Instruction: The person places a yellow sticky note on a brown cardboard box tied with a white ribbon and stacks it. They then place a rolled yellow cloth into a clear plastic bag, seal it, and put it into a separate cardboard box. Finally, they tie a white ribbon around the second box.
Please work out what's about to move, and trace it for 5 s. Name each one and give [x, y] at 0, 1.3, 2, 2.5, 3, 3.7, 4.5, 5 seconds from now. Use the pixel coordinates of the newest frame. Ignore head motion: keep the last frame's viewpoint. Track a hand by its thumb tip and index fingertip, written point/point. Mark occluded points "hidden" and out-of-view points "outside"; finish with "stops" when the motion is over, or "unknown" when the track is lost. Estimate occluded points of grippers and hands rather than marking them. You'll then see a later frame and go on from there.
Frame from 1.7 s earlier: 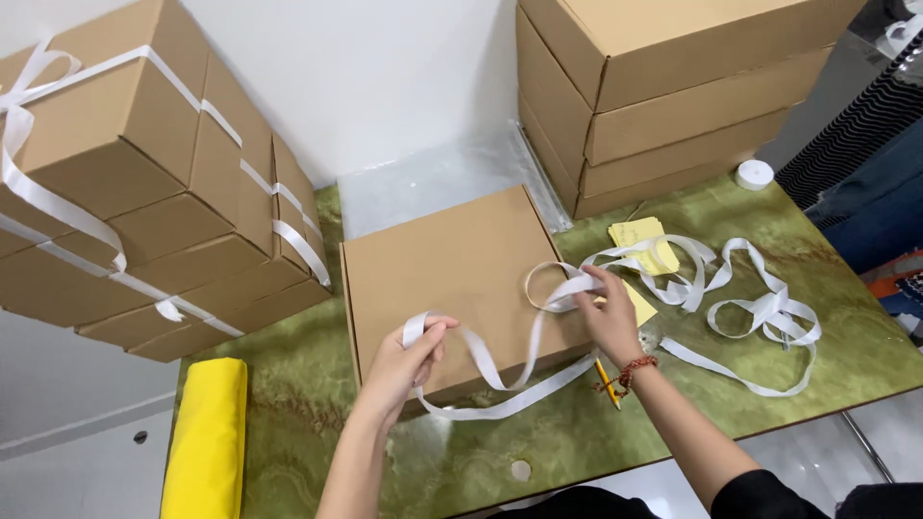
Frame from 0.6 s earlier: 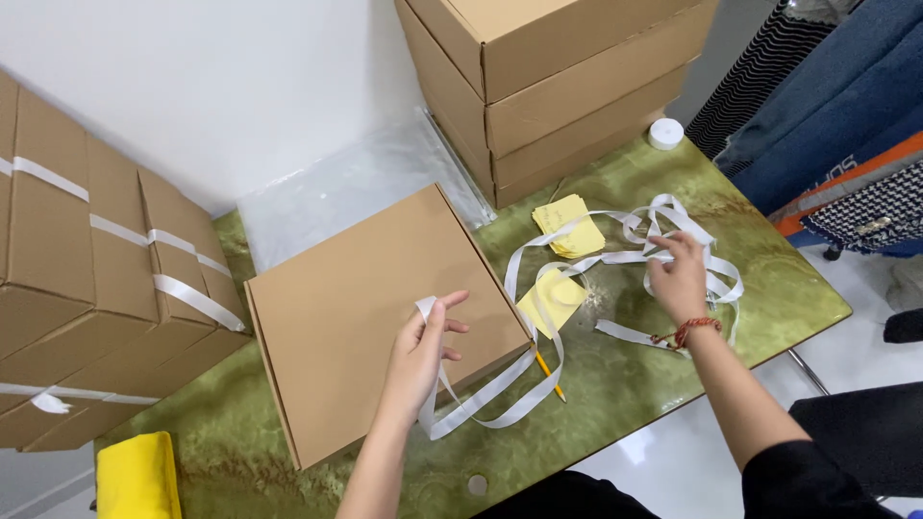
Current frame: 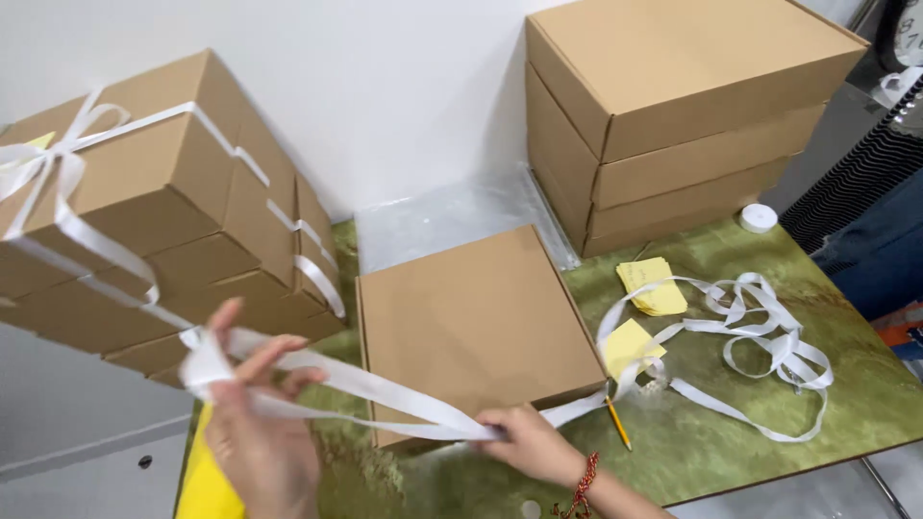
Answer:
long white ribbon: [361, 389] outside outside outside outside outside outside outside
tangled white ribbon: [757, 346] [757, 346] [757, 346] [757, 346] [757, 346] [725, 379] [693, 299] [721, 291]
left hand: [225, 390]/[292, 352] outside outside outside outside [547, 458]/[567, 440] [600, 510]/[616, 489] outside
right hand: [478, 446]/[477, 440] outside [606, 504]/[603, 485] outside/[584, 513] [635, 469]/[626, 459] [665, 394]/[649, 380] [659, 358]/[634, 338] outside

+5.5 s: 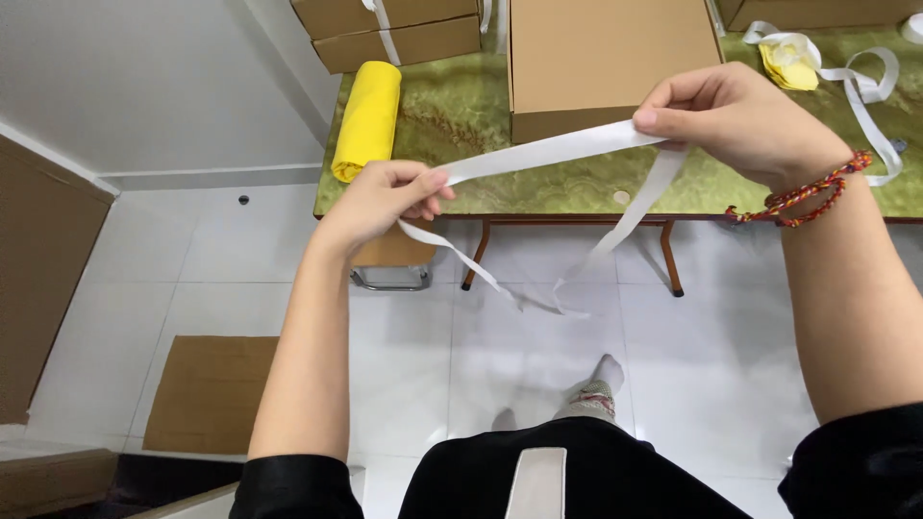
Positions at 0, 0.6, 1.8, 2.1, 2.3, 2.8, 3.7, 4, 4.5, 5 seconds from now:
long white ribbon: [541, 153] [508, 174] [573, 177] [619, 160] [651, 135] [643, 69] [612, 62] [610, 69] [603, 78] [608, 84]
left hand: [452, 181]/[456, 200] [485, 167]/[469, 205] [514, 177]/[500, 188] [542, 160]/[509, 169] [560, 146]/[531, 152] [550, 74]/[541, 89] [505, 54]/[501, 65] [504, 59]/[502, 72] [495, 78]/[499, 92] [499, 104]/[501, 108]
right hand: [635, 119]/[641, 140] [527, 169]/[559, 190] [639, 172]/[651, 191] [711, 160]/[722, 178] [751, 137]/[755, 154] [750, 55]/[751, 74] [720, 61]/[716, 72] [721, 67]/[716, 76] [713, 74]/[700, 82] [718, 70]/[705, 76]

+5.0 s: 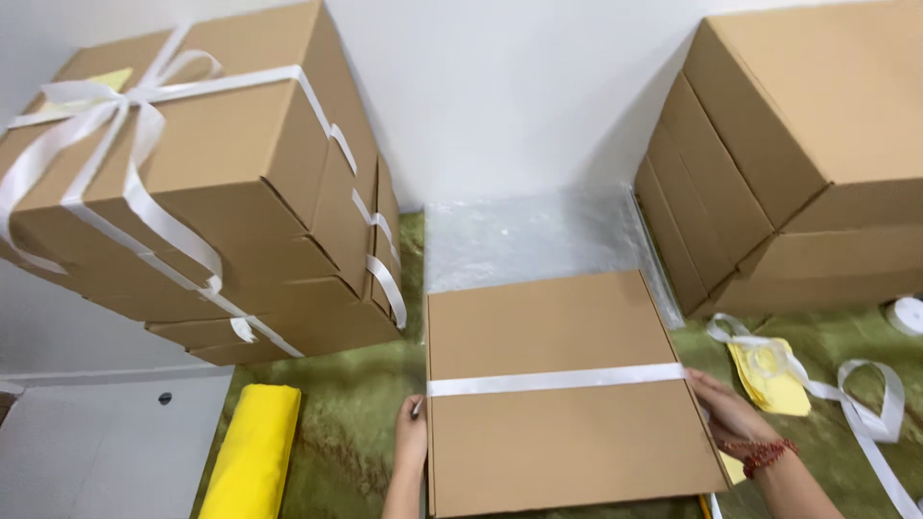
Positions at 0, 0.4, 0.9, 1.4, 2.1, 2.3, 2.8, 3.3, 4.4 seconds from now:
brown cardboard box: [560, 386] [574, 406] [566, 326] [567, 283] [551, 281] stops
long white ribbon: [557, 379] [555, 361] [404, 447] [444, 386] [598, 353] [567, 353] [532, 349] stops
left hand: [428, 398]/[431, 400] [412, 415]/[421, 409] [397, 371]/[413, 374] [419, 337]/[424, 333] [490, 343]/[488, 337] [515, 344]/[516, 343] [527, 344]/[532, 351] [526, 339]/[530, 350] [530, 337]/[525, 355]
right hand: [684, 376]/[669, 372] [752, 364]/[713, 346] [714, 331]/[703, 326] [689, 307]/[676, 319] [601, 330]/[604, 346] [571, 334]/[579, 349] [540, 339]/[552, 350] [539, 345]/[553, 354] [529, 347]/[530, 353]

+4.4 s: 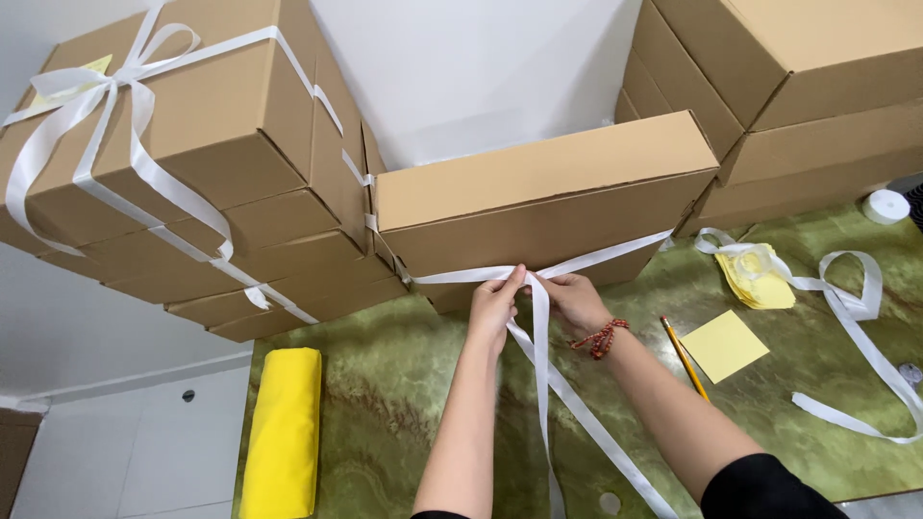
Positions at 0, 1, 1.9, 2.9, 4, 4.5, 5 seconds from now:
left hand: [527, 263]/[525, 283] [523, 275]/[521, 283] [524, 280]/[521, 293] [532, 313]/[525, 294] [488, 333]/[504, 321] [298, 418]/[306, 400] [524, 290]/[516, 287]
right hand: [528, 277]/[530, 284] [520, 275]/[528, 288] [537, 291]/[529, 287] [542, 283]/[543, 279] [541, 284]/[550, 290] [538, 279]/[548, 288] [552, 284]/[553, 286]

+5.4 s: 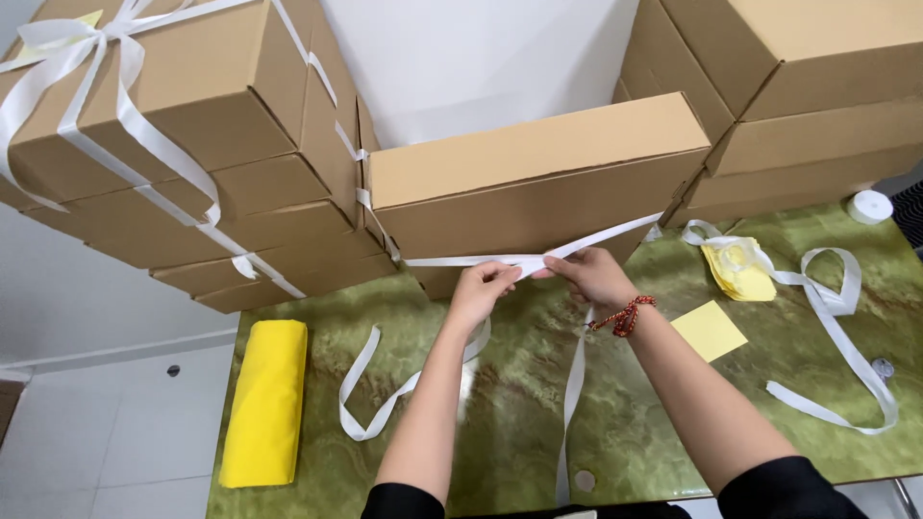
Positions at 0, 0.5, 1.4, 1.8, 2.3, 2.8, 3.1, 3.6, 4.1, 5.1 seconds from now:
long white ribbon: [531, 264] [531, 257] [529, 263] [531, 241] [522, 248] [517, 246] [527, 247] [528, 253] [534, 247] [530, 243]
left hand: [521, 276]/[520, 274] [506, 269]/[502, 284] [441, 137]/[443, 168] outside [502, 73]/[511, 77] [477, 65]/[485, 98] [511, 237]/[496, 221] [527, 217]/[513, 209] [529, 170]/[517, 173] [520, 156]/[509, 154]
right hand: [544, 264]/[546, 268] [553, 252]/[553, 264] [544, 278]/[538, 280] [542, 279]/[530, 286] [532, 275]/[522, 284] [529, 262]/[518, 267] [535, 266]/[525, 269] [535, 264]/[528, 269] [532, 266]/[522, 269] [522, 263]/[511, 270]

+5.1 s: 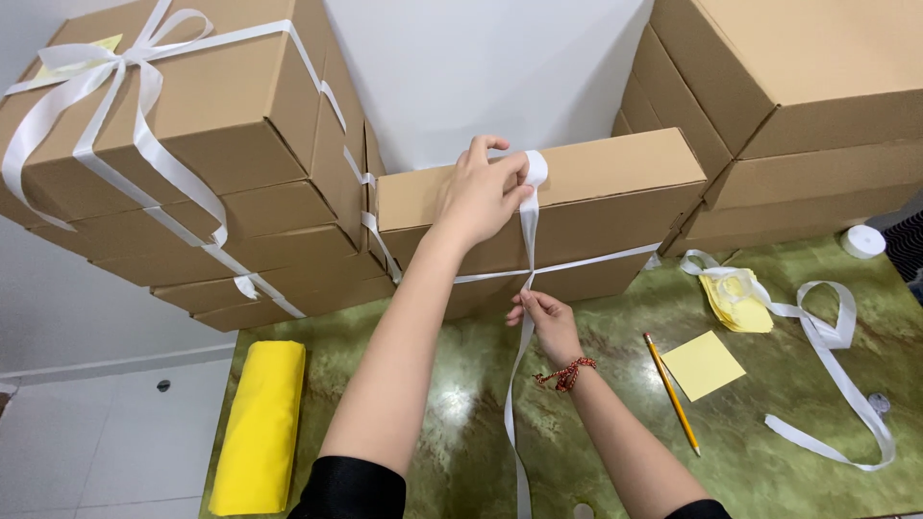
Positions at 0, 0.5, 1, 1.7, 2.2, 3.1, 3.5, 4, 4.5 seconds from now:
brown cardboard box: [534, 219] [534, 219] [534, 219] [540, 214] [547, 209] [527, 178] [449, 231] [465, 371] [512, 432]
long white ribbon: [532, 272] [530, 263] [531, 265] [531, 268] [531, 272] [486, 243] [416, 286] [403, 433] [478, 371]
left hand: [525, 190]/[514, 188] [523, 185]/[509, 180] [519, 184]/[523, 156] [549, 231]/[527, 155] [545, 241]/[532, 155] [433, 170]/[432, 70] [310, 237]/[327, 109] [356, 447]/[373, 271] [474, 512]/[505, 447]
right hand: [523, 291]/[512, 297] [523, 283]/[511, 289] [524, 277]/[513, 284] [518, 308]/[516, 305] [514, 327]/[512, 322] [546, 319]/[547, 315] [537, 313]/[535, 309] [524, 268]/[517, 270] [497, 278]/[491, 265]

